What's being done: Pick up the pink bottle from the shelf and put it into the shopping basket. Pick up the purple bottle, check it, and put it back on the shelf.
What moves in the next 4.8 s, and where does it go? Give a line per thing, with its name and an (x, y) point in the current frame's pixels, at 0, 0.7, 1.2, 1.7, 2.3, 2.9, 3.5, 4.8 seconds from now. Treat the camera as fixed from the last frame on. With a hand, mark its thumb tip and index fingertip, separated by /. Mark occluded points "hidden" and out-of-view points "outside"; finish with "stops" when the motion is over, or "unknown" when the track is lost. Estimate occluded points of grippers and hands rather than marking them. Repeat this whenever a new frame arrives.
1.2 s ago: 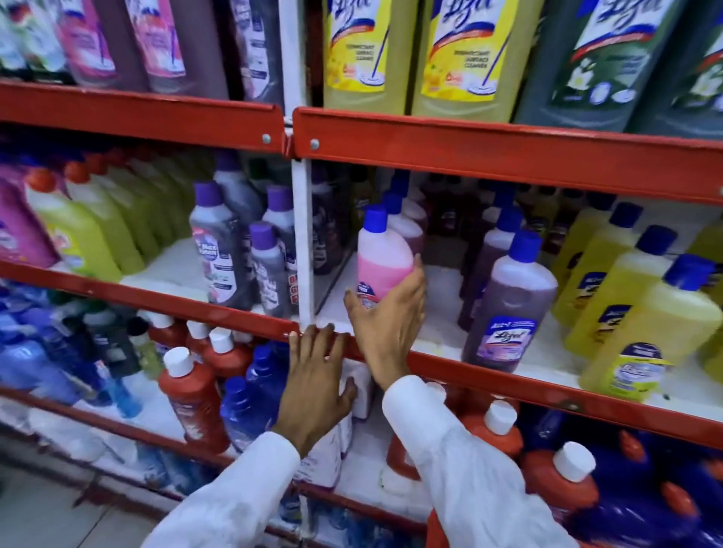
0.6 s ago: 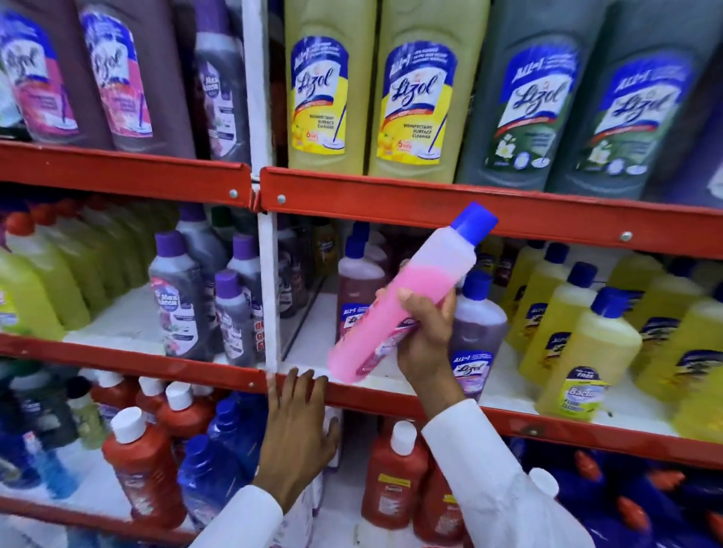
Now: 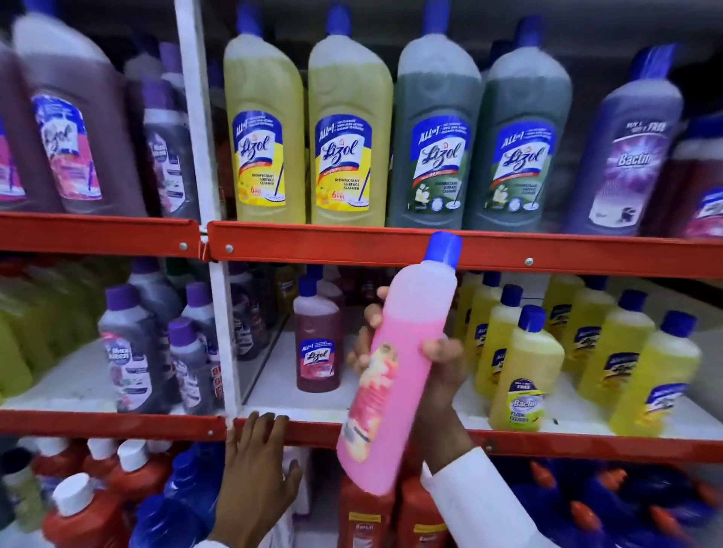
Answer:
pink bottle with blue cap: (399, 364) (483, 465) outside outside outside stops
purple Lizol bottle with blue cap: (420, 365) (420, 365) (420, 365) (420, 365) (420, 365) (441, 363) (490, 371) (421, 366)
left hand: (294, 473)/(285, 427) outside/(434, 482) outside outside (403, 466)/(396, 438) (375, 469)/(371, 425) (378, 475)/(373, 425) (391, 470)/(378, 420)
right hand: (399, 349)/(365, 304) (452, 471)/(483, 406) outside outside (471, 445)/(469, 424) (421, 378)/(445, 335) (483, 389)/(479, 338) (425, 381)/(465, 352)

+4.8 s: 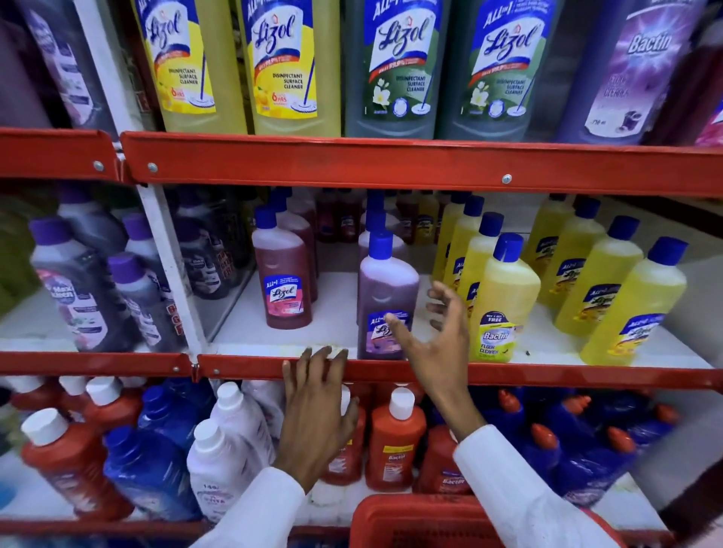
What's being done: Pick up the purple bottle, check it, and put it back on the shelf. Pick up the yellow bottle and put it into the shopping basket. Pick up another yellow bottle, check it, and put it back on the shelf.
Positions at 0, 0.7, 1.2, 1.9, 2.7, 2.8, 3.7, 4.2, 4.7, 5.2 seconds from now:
yellow Bactin bottle with blue cap: (500, 303) (531, 296) (689, 319) (549, 293) (578, 511) (571, 537) outside outside hidden hidden
yellow Lizol bottle with blue cap: (636, 305) (636, 305) (636, 305) (636, 305) (636, 305) (636, 305) (636, 305) (640, 303) outside outside
left hand: (355, 401)/(343, 354) (449, 398)/(448, 358) (451, 399)/(449, 360) (449, 395)/(447, 353) outside/(551, 511) outside/(545, 535) (516, 515)/(532, 487) (560, 392)/(551, 350) (531, 405)/(539, 355) (531, 407)/(537, 358)
right hand: (389, 315)/(434, 284) (498, 296)/(541, 267) (669, 304)/(623, 237) (497, 285)/(566, 265) (555, 531)/(555, 469) outside/(552, 503) (557, 506)/(541, 478) (600, 327)/(675, 306) outside/(693, 275) outside

